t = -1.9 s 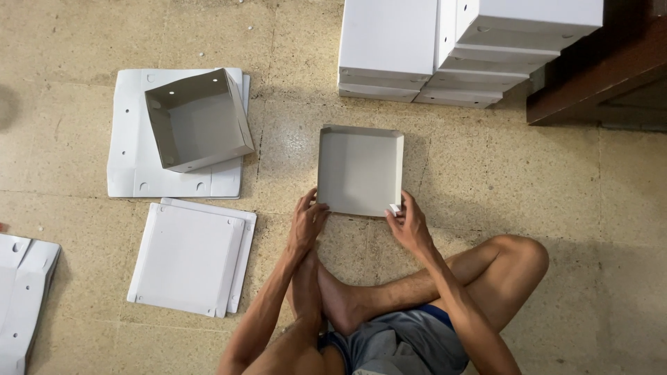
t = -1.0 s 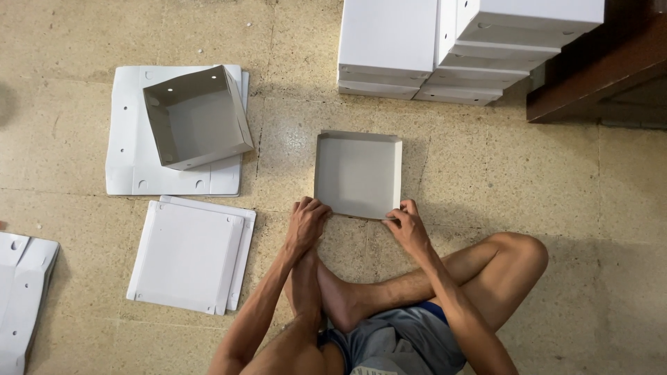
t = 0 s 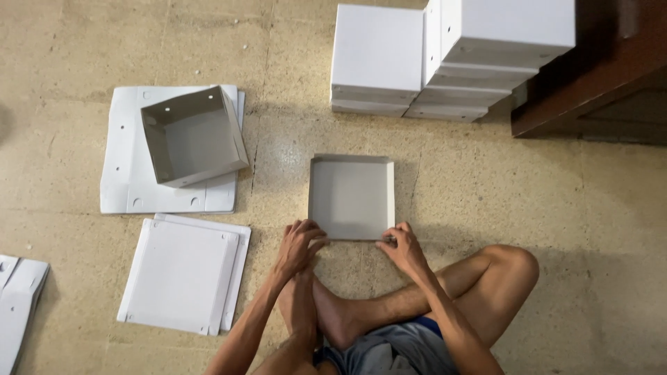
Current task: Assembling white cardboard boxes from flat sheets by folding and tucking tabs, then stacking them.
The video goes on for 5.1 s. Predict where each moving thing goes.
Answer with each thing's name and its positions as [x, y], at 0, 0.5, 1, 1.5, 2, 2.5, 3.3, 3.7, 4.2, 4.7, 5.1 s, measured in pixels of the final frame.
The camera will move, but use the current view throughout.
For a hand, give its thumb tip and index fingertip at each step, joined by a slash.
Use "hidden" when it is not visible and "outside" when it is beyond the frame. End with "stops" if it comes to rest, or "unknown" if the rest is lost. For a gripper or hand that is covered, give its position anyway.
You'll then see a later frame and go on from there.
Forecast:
shallow cardboard box lid: [351, 198] [349, 198] [339, 197] [336, 185] [327, 183] [326, 181] [325, 182] [325, 183] [324, 184] [328, 187] [337, 191]
left hand: [327, 240]/[324, 233] [304, 200]/[303, 190] [321, 161]/[326, 152] [364, 234]/[360, 228] [354, 228]/[354, 230] [329, 256]/[320, 248] [351, 227]/[352, 227] [353, 230]/[355, 228] stops
right hand: [378, 243]/[385, 238] [392, 180]/[401, 172] [385, 210]/[387, 210] [365, 225]/[366, 230] [362, 226]/[360, 230] [359, 223]/[358, 225] [357, 222]/[355, 224] [358, 223]/[355, 225] [356, 224]/[357, 230] [358, 227]/[363, 239] [367, 235]/[370, 246]

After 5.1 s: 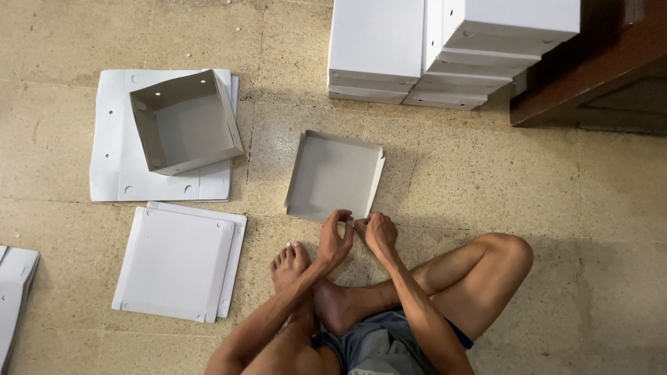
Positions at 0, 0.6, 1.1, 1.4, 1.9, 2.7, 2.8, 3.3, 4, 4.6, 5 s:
shallow cardboard box lid: [335, 177] [327, 192] [323, 193] [325, 197] [327, 197] [323, 199] stops
left hand: [348, 220]/[351, 212] [373, 163]/[367, 168] [363, 167]/[364, 167] [364, 169]/[365, 169] [363, 171]/[366, 168] [361, 173]/[363, 169] [363, 174]/[364, 170] [364, 174]/[364, 172] [359, 170]/[362, 168] stops
right hand: [364, 222]/[367, 233] [364, 231]/[367, 242] [359, 227]/[367, 239] [372, 172]/[372, 176] [372, 168]/[370, 169] [369, 169]/[368, 168] stops

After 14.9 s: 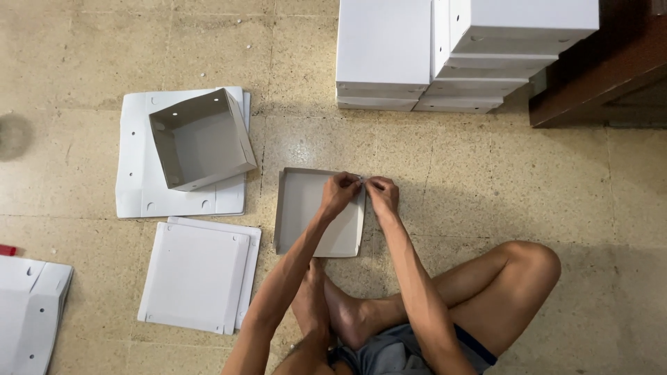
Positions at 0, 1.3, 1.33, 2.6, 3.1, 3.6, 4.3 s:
shallow cardboard box lid: [320, 213] [321, 212] [321, 213] [318, 218] [317, 220] [312, 219] [341, 207]
right hand: [367, 181]/[366, 182] [371, 184]/[366, 186] [371, 185]/[366, 188] [361, 192]/[367, 199] [362, 194]/[368, 202] [355, 192]/[362, 196] [391, 222]/[398, 240]

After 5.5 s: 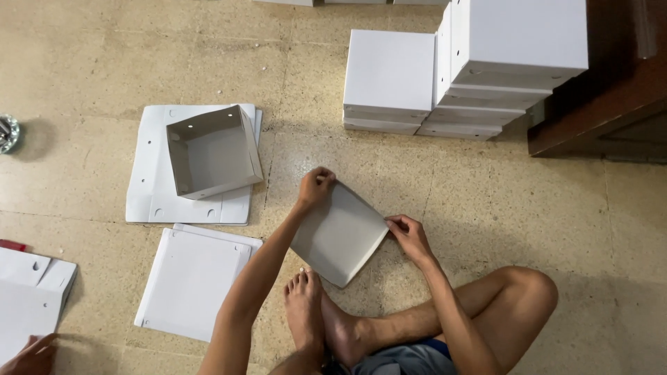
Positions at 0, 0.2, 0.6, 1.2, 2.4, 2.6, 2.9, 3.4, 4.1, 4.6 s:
shallow cardboard box lid: [339, 231] [337, 218] [341, 212] [347, 204] [340, 194] [341, 194] [340, 195] [337, 197] [328, 203] [332, 195]
left hand: [333, 178]/[333, 177] [354, 166]/[354, 165] [368, 182]/[368, 179] [377, 244]/[375, 244] [370, 235]/[371, 233] [370, 234]/[372, 233] [370, 238]/[372, 234] [368, 241]/[368, 234] [362, 239]/[366, 236] [348, 238]/[344, 224]
right hand: [387, 223]/[385, 221] [384, 231]/[387, 230] [385, 237]/[387, 239] [381, 241]/[382, 243] [377, 229]/[377, 231] [376, 229]/[376, 231] [375, 230]/[375, 232] [372, 233]/[372, 237] [369, 233]/[370, 241] [370, 237]/[372, 245]

